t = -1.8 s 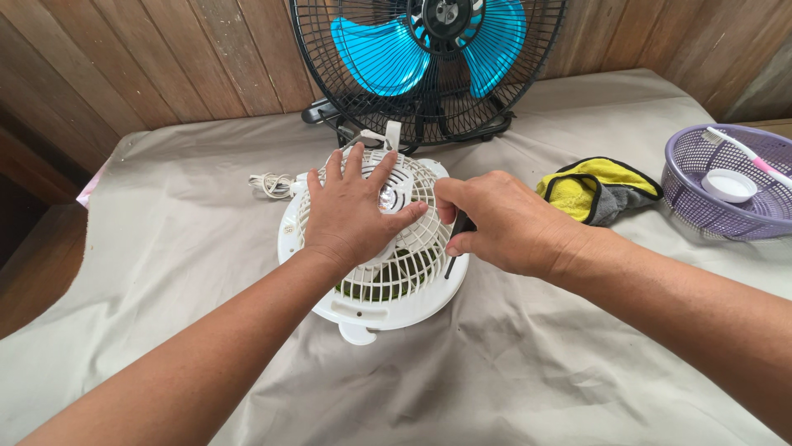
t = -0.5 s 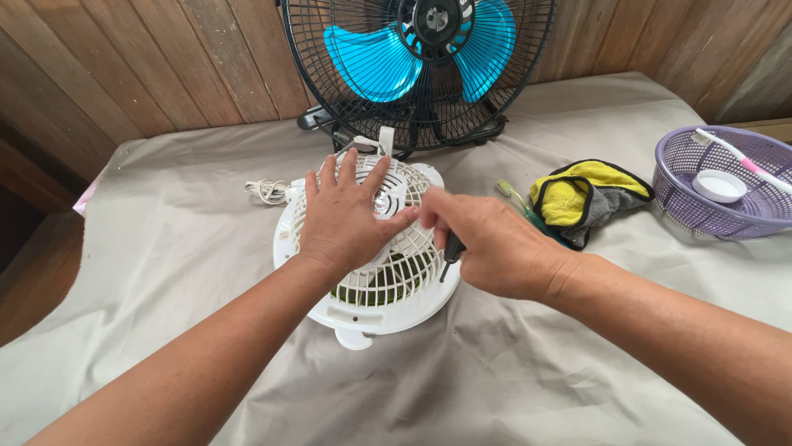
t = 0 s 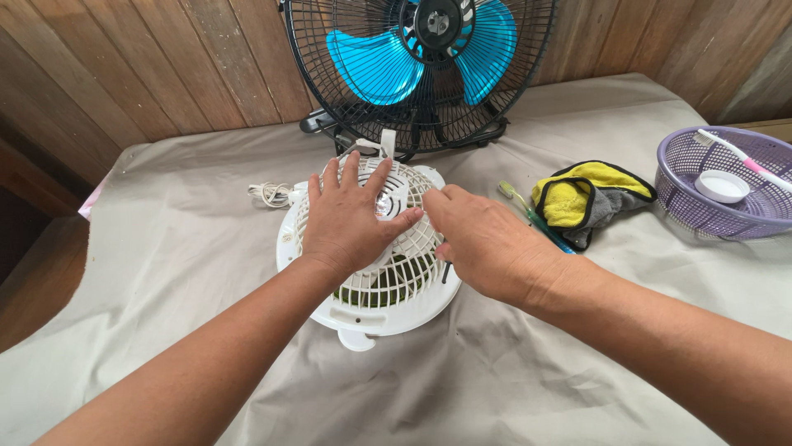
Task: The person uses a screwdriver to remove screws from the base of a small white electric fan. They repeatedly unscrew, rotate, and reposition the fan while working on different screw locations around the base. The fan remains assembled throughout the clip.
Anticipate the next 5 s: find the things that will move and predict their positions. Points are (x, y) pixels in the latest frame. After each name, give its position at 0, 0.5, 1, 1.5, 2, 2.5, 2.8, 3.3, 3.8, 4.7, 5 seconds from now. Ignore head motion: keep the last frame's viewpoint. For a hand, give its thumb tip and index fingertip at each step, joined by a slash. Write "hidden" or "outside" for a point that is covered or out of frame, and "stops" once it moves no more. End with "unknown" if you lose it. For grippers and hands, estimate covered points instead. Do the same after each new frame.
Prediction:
small white electric fan: (371, 248) (371, 248) (372, 250) (372, 251) (372, 250) (373, 251) (372, 248) (373, 249) (375, 249) (368, 236) (368, 229)
black-handled screwdriver: (448, 263) (448, 272) (448, 259) (444, 260) (448, 270) (447, 275) hidden hidden hidden (470, 288) (470, 288)
left hand: (422, 215)/(390, 160) (424, 215)/(389, 162) (419, 219)/(390, 163) (426, 220)/(390, 165) (422, 219)/(389, 162) (422, 217)/(390, 164) (418, 214)/(387, 163) (412, 219)/(383, 163) (399, 217)/(370, 165) (385, 334)/(346, 344) (381, 318)/(356, 349)
right hand: (436, 251)/(441, 224) (435, 232)/(462, 213) (462, 257)/(429, 228) (454, 253)/(430, 220) (444, 254)/(428, 213) (438, 244)/(439, 214) (455, 263)/(414, 223) (453, 270)/(400, 245) (502, 173)/(516, 183) (448, 286)/(435, 281) (446, 268)/(423, 268)

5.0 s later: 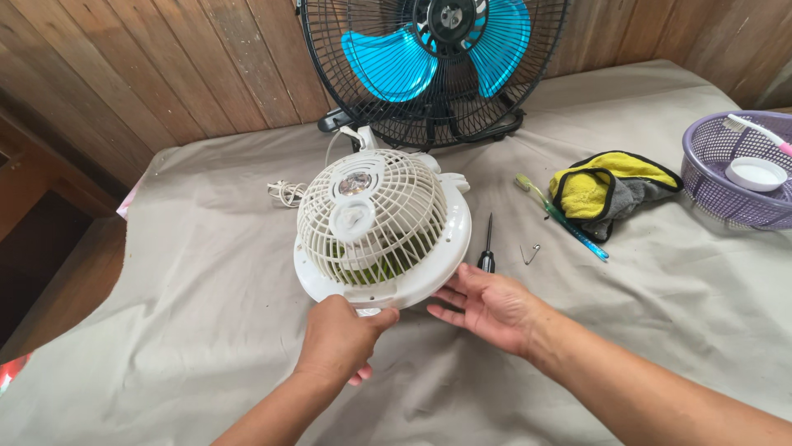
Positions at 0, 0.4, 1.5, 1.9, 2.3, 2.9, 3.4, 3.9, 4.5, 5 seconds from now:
left hand: (394, 312)/(371, 342) (397, 313)/(374, 352) (354, 275)/(325, 263) (306, 286)/(278, 261) (316, 293)/(310, 262) (312, 284)/(303, 268) (323, 300)/(317, 292) (335, 291)/(327, 278) (307, 295)/(299, 294) (304, 287)/(284, 260)
right hand: (459, 262)/(436, 263) (458, 264)/(429, 272) (466, 224)/(474, 220) (468, 273)/(475, 243) (464, 280)/(479, 247) (462, 261)/(477, 237) (447, 300)/(456, 294) (440, 282)/(439, 283) (472, 259)/(457, 267) (452, 253)/(459, 243)

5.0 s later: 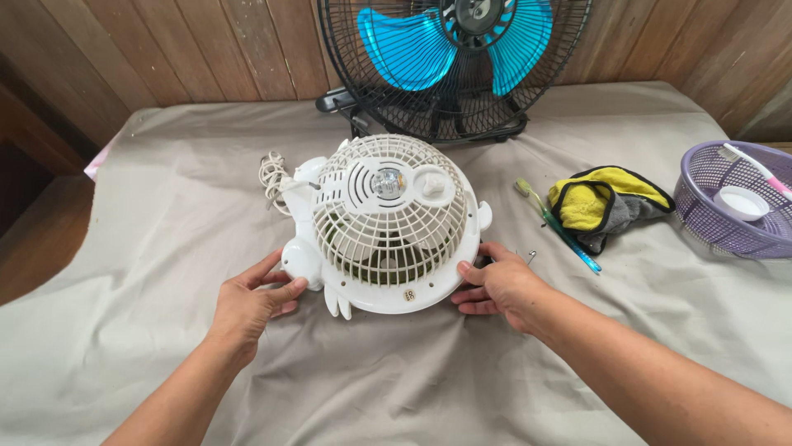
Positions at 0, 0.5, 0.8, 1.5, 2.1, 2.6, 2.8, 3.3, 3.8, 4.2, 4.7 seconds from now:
small white electric fan: (390, 224) (384, 230) (385, 239) (403, 239) stops
black-handled screwdriver: (481, 260) (481, 260) (490, 263) (511, 271) (548, 205) (504, 256) (485, 267) (462, 259) (442, 261) (434, 265) (432, 261)
left hand: (303, 286)/(282, 255) (303, 292)/(289, 262) (307, 297)/(294, 257) (332, 291)/(305, 266) (329, 290)/(310, 259) (330, 292)/(318, 273) (330, 293)/(318, 275) (331, 294)/(318, 276) (329, 295)/(316, 275) (331, 296)/(318, 275) (329, 294)/(313, 268)
right hand: (459, 264)/(465, 253) (457, 270)/(464, 260) (455, 275)/(465, 264) (518, 284)/(540, 285) (573, 191)/(570, 197) (510, 250)/(531, 255) (484, 259)/(501, 256) (460, 263)/(470, 253) (439, 268)/(467, 260) (439, 274)/(449, 252) (420, 270)/(443, 248)

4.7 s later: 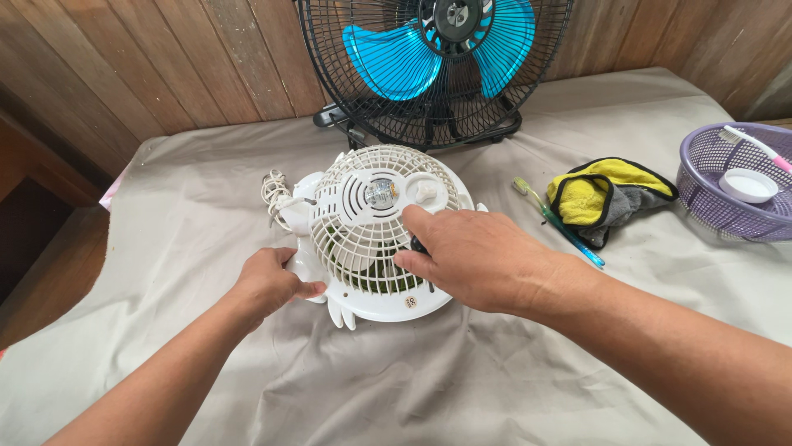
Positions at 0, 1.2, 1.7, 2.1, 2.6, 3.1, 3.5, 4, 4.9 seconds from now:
black-handled screwdriver: (422, 254) (434, 259) (428, 258) (434, 259) (439, 242) (432, 262) (446, 286) (443, 255) (438, 276)
left hand: (323, 291)/(307, 266) (437, 285)/(448, 244) (430, 277)/(441, 263) (436, 292)/(447, 264) (445, 271)/(445, 253) (440, 280)/(445, 260) (420, 293)/(443, 269) (435, 283)/(446, 263) (434, 289)/(443, 271)
right hand: (404, 263)/(428, 240) (419, 264)/(448, 244) (430, 261)/(421, 241) (435, 267)/(455, 249) (442, 237)/(460, 213) (433, 247)/(418, 237) (457, 287)/(424, 300) (428, 269)/(430, 247) (437, 267)/(425, 265)

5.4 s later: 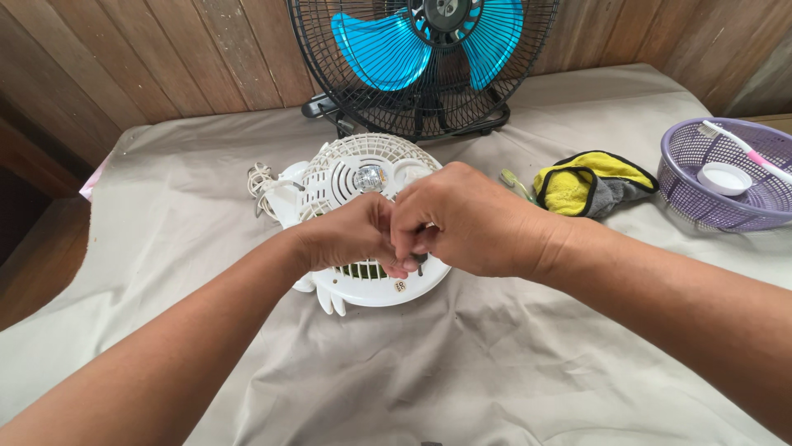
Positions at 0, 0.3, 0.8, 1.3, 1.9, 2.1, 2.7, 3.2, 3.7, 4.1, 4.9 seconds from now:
black-handled screwdriver: (420, 256) (422, 252) (418, 251) (420, 240) (419, 243) (417, 242) (412, 226) (418, 227) (417, 231) (418, 229) (415, 248)
left hand: (414, 271)/(419, 255) (419, 271)/(428, 241) (418, 269)/(424, 243) (423, 270)/(425, 244) (418, 263)/(433, 228) (418, 264)/(433, 242) (418, 263)/(422, 238) (416, 258)/(424, 233) (418, 258)/(427, 231) (415, 253)/(424, 235) (413, 263)/(426, 242)
right hand: (419, 246)/(403, 249) (412, 245)/(439, 224) (406, 236)/(436, 223) (414, 243)/(437, 221) (418, 228)/(435, 213) (418, 229)/(408, 211) (401, 252)/(399, 207) (403, 235)/(415, 206) (411, 228)/(424, 204) (404, 240)/(393, 199) (416, 237)/(400, 233)

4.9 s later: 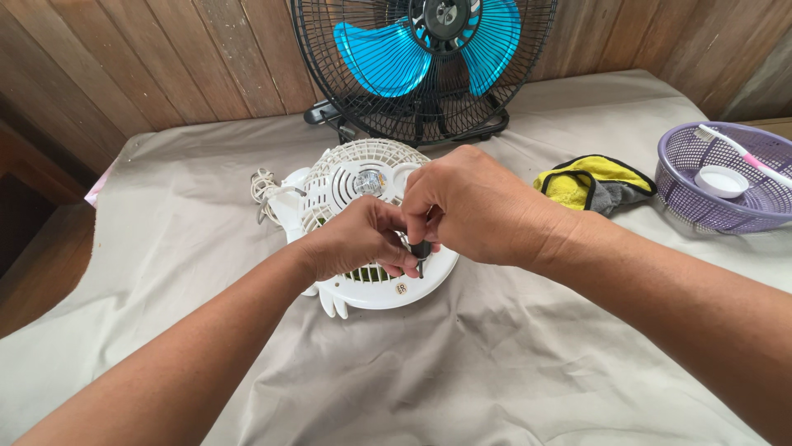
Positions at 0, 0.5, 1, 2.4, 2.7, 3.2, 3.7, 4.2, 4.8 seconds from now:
small white electric fan: (372, 223) (372, 223) (372, 223) (372, 223) (372, 223) (384, 224) (383, 217) (383, 219) (390, 215)
black-handled screwdriver: (421, 250) (421, 243) (423, 233) (422, 248) (426, 230) (540, 141) (530, 223) stops
left hand: (418, 265)/(431, 245) (418, 264)/(431, 244) (419, 257)/(431, 236) (420, 267)/(431, 238) (420, 263)/(432, 235) (397, 236)/(383, 169) (419, 258)/(421, 159) (408, 258)/(411, 167) (403, 256)/(409, 158)
right hand: (422, 239)/(406, 235) (421, 235)/(395, 224) (426, 226)/(401, 199) (421, 236)/(439, 213) (403, 252)/(407, 212) (570, 135)/(581, 125) (483, 245)/(479, 248) (467, 232)/(445, 237) (483, 216)/(450, 212)

